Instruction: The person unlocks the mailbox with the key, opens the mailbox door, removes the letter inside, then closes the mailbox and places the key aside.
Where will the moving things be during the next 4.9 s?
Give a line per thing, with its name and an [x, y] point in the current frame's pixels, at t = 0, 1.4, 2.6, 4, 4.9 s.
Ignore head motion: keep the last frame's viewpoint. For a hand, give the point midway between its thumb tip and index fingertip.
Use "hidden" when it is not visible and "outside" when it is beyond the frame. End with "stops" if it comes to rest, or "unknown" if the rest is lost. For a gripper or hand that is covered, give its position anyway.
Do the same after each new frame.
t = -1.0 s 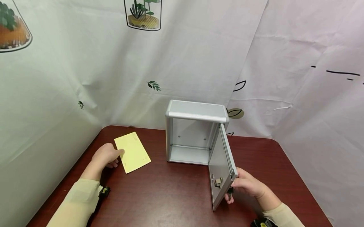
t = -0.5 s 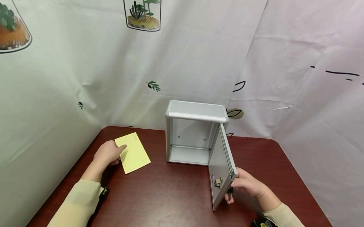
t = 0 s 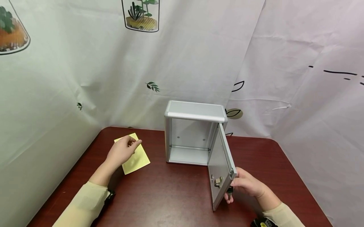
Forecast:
silver mailbox door with red characters: [220, 166] [219, 166] [207, 163] [195, 149] [195, 143]
bunch of black-headed keys: [230, 190] [229, 190] [208, 186] [181, 164] [177, 152]
left hand: [133, 142] [162, 136] [164, 137] stops
right hand: [226, 189] [225, 190] [204, 188] [177, 166] [173, 155]

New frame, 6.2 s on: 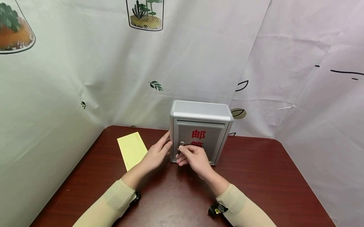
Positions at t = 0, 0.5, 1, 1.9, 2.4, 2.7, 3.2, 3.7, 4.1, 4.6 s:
bunch of black-headed keys: [180, 149] [180, 149] [180, 148] [182, 147] [182, 147] [182, 147] [183, 148] [183, 148] [181, 152] [178, 158]
right hand: [175, 151] [175, 150] [174, 150] [177, 150] [177, 150] [177, 150] [178, 150] [178, 151] [175, 156] [174, 164]

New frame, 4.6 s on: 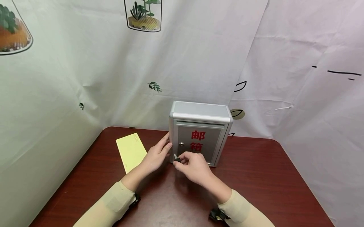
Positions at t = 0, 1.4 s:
bunch of black-headed keys: [177, 159] [187, 185]
right hand: [173, 165] [185, 193]

